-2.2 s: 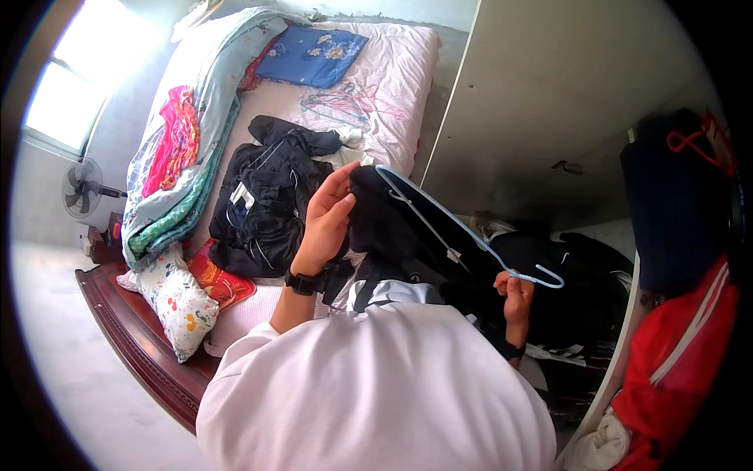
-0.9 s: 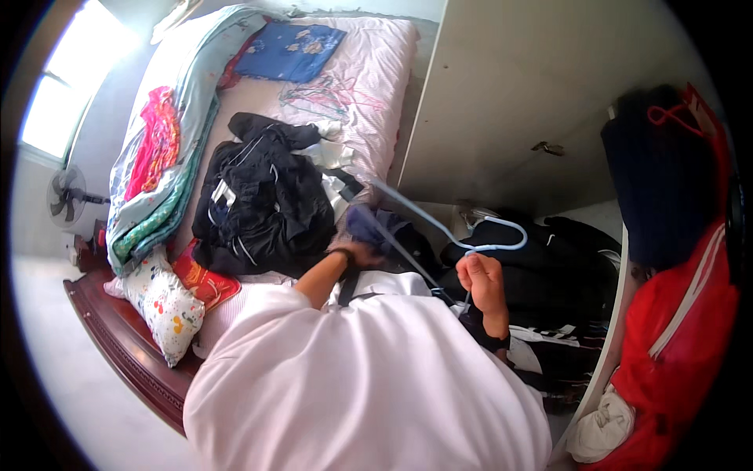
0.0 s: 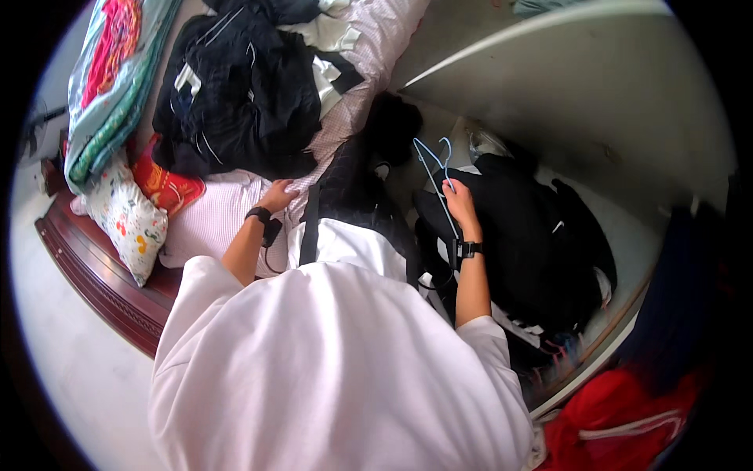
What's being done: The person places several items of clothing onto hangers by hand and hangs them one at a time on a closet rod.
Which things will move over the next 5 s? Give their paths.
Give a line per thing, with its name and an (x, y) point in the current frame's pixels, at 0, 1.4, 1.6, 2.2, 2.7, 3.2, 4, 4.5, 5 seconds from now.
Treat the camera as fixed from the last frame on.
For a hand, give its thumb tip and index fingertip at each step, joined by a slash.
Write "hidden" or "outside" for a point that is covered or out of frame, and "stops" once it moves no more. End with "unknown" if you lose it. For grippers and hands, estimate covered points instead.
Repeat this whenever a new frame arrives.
light blue plastic hanger: (439, 183) (435, 160) (430, 158) (431, 156) (442, 155) (420, 152) (328, 116) (330, 126) (372, 127)
left hand: (293, 193)/(287, 179) (235, 130)/(230, 117) (236, 125)/(231, 114) (230, 134)/(226, 123) (232, 137)/(232, 124) (229, 135)/(228, 124) (236, 134)/(234, 121) (228, 130)/(226, 117) (233, 139)/(227, 133)
right hand: (443, 186)/(443, 183) (442, 155)/(441, 156) (439, 152)/(437, 152) (437, 148)/(438, 149) (455, 155)/(458, 150) (449, 153)/(445, 153) (339, 116)/(347, 103) (328, 147)/(330, 137) (367, 147)/(369, 142)

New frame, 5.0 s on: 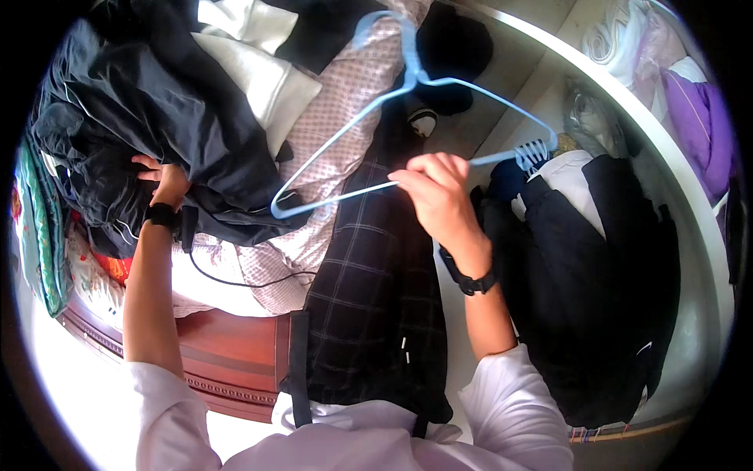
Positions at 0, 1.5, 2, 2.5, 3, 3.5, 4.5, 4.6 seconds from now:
light blue plastic hanger: (414, 130) (479, 85) (474, 86) (497, 82) (469, 71) (464, 91) (507, 139) (509, 138)
left hand: (170, 180)/(159, 173) (173, 195)/(169, 183) (174, 191)/(169, 179) (166, 191)/(161, 178) (162, 194)/(155, 181) (155, 191)/(148, 177) (155, 184)/(148, 167) (155, 183)/(149, 166)
right hand: (409, 189)/(411, 179) (462, 78)/(468, 77) (471, 92)/(474, 93) (485, 77)/(488, 77) (442, 72)/(447, 72) (447, 93)/(452, 101) (522, 132)/(525, 142) (528, 132)/(529, 143)

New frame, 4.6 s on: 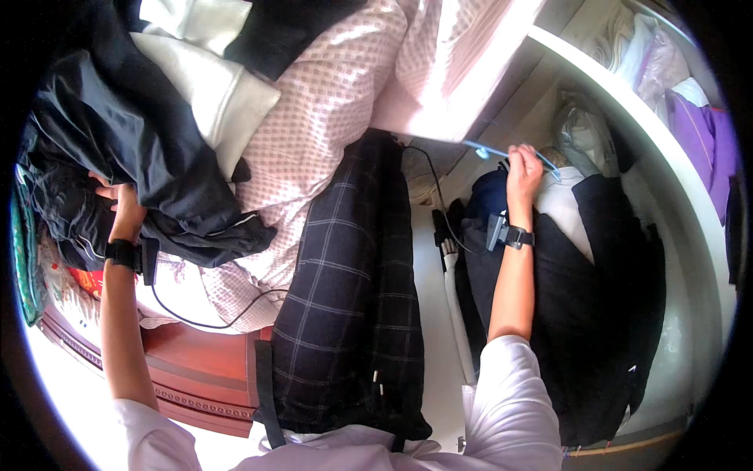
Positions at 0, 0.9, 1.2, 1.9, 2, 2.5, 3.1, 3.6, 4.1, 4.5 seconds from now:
light blue plastic hanger: (497, 153) (422, 65) (443, 67) (525, 266) (528, 338) outside outside outside hidden hidden
dark navy trousers: hidden (434, 63) (439, 67) outside hidden hidden hidden hidden hidden hidden
left hand: (122, 191)/(115, 172) (142, 201)/(142, 190) (129, 182)/(136, 188) (162, 185)/(108, 166) (157, 204)/(107, 183) (103, 348)/(72, 313) (305, 412)/(364, 436) unknown
right hand: (518, 147)/(518, 160) (388, 66)/(396, 63) (415, 83)/(423, 85) (506, 319)/(503, 275) (515, 395)/(513, 362) outside outside outside unknown

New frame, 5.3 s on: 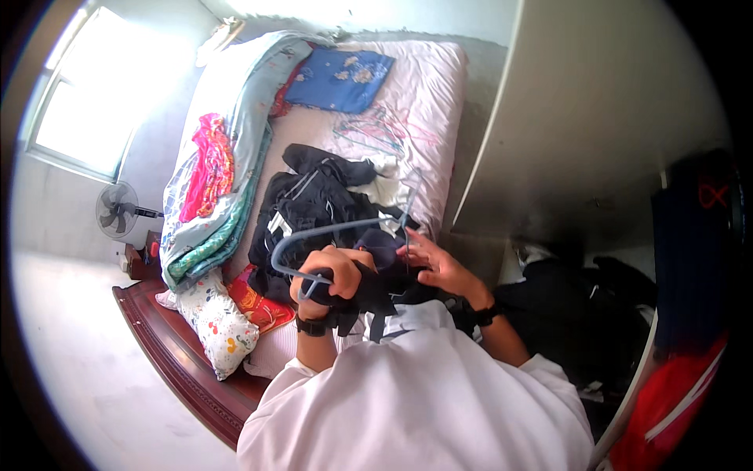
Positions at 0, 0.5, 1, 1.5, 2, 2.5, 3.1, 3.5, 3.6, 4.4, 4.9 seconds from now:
light blue plastic hanger: (353, 235) (376, 244) (506, 240) (389, 246) (379, 254) (391, 245) (417, 253) (424, 253) (423, 249) (435, 258) (421, 256)
dark navy trousers: (371, 271) (338, 263) (340, 254) (347, 265) (326, 267) (332, 261) (358, 265) (370, 263) (368, 260) (389, 268) (383, 269)
left hand: (311, 286)/(330, 291) (307, 235)/(328, 245) (309, 274)/(320, 268) (303, 275)/(301, 273) (268, 284)/(264, 282) (258, 253)/(263, 258) (295, 248)/(296, 234) (315, 253)/(306, 233) (314, 254)/(305, 231) (332, 247)/(344, 239) (325, 243)/(331, 232)
right hand: (422, 278)/(410, 232) (443, 240)/(424, 247) (523, 214)/(508, 245) (415, 218)/(418, 242) (384, 249)/(399, 248) (426, 238)/(439, 243) (454, 247)/(465, 265) (456, 248)/(467, 267) (463, 243)/(470, 263) (475, 253)/(482, 271) (459, 247)/(466, 266)

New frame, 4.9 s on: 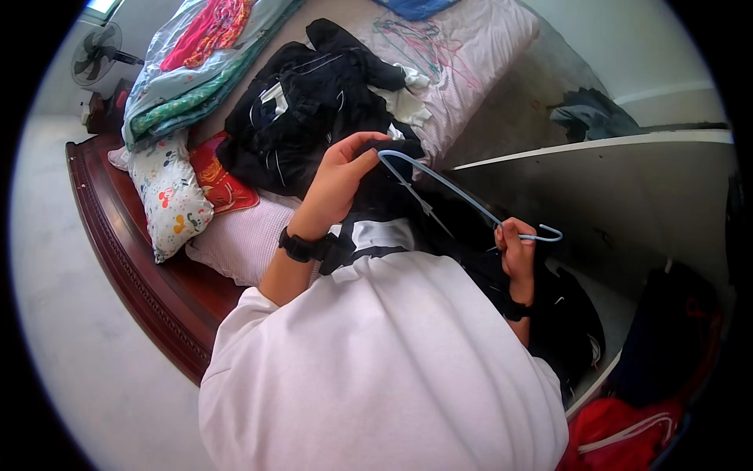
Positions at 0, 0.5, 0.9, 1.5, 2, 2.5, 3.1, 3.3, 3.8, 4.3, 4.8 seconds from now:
light blue plastic hanger: (461, 206) (453, 180) (450, 171) (476, 119) (504, 91) (533, 87) (516, 100) (515, 100) (513, 106) (512, 112) (501, 122)
dark navy trousers: (429, 206) (418, 185) (412, 177) (358, 85) (392, 52) (458, 47) (455, 58) (447, 60) (445, 66) (452, 76) (446, 88)
left hand: (382, 151)/(390, 139) (354, 150)/(364, 130) (343, 134)/(355, 123) (389, 179)/(368, 178) (398, 168)/(390, 151) (389, 164)/(382, 146) (384, 149)/(391, 137) (390, 165)/(390, 137) (393, 166)/(382, 156) (391, 175)/(388, 164) (393, 170)/(379, 159)
right hand: (507, 218)/(500, 237) (507, 197)/(501, 216) (505, 192)/(495, 208) (573, 173)/(517, 169) (600, 165)/(537, 158) (594, 112)/(570, 131) (566, 120)/(546, 138) (569, 120)/(550, 137) (564, 124)/(550, 146) (562, 132)/(548, 154) (552, 123)/(544, 143)

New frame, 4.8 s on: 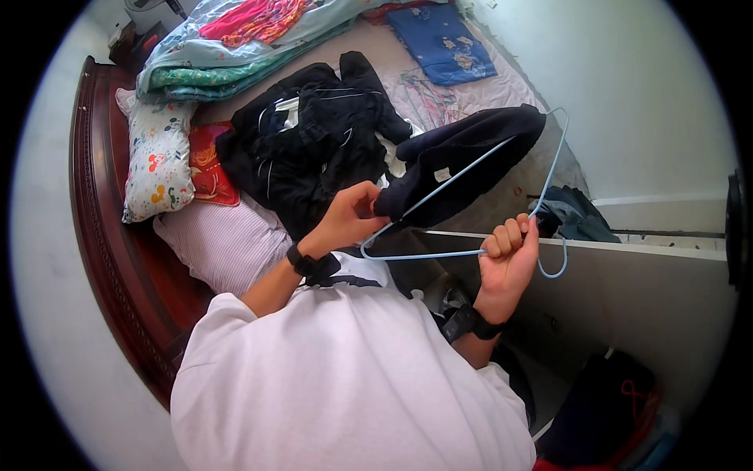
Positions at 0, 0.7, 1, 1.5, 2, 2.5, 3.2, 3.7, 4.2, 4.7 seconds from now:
light blue plastic hanger: (494, 206) (523, 242) (523, 275) (484, 321) (509, 378) (515, 394) (505, 397) (511, 414) hidden hidden
dark navy trousers: (459, 165) (476, 209) (497, 241) (460, 297) (475, 342) (476, 351) (488, 351) (486, 373) hidden hidden
left hand: (389, 219)/(380, 206) (380, 247)/(387, 232) (336, 219)/(339, 218) (280, 233)/(280, 235) (287, 231)/(288, 235) (282, 248)/(282, 250) (284, 259)/(283, 261) (298, 257)/(298, 260) (314, 228)/(314, 228) (339, 200)/(335, 189)
right hand: (536, 216)/(525, 231) (555, 240)/(546, 254) (526, 281)/(516, 282) (496, 336)/(490, 333) (533, 395)/(534, 391) (530, 424)/(533, 421) (513, 417)/(518, 418) (522, 419)/(515, 427) (514, 349)/(514, 345) (469, 304)/(465, 299)

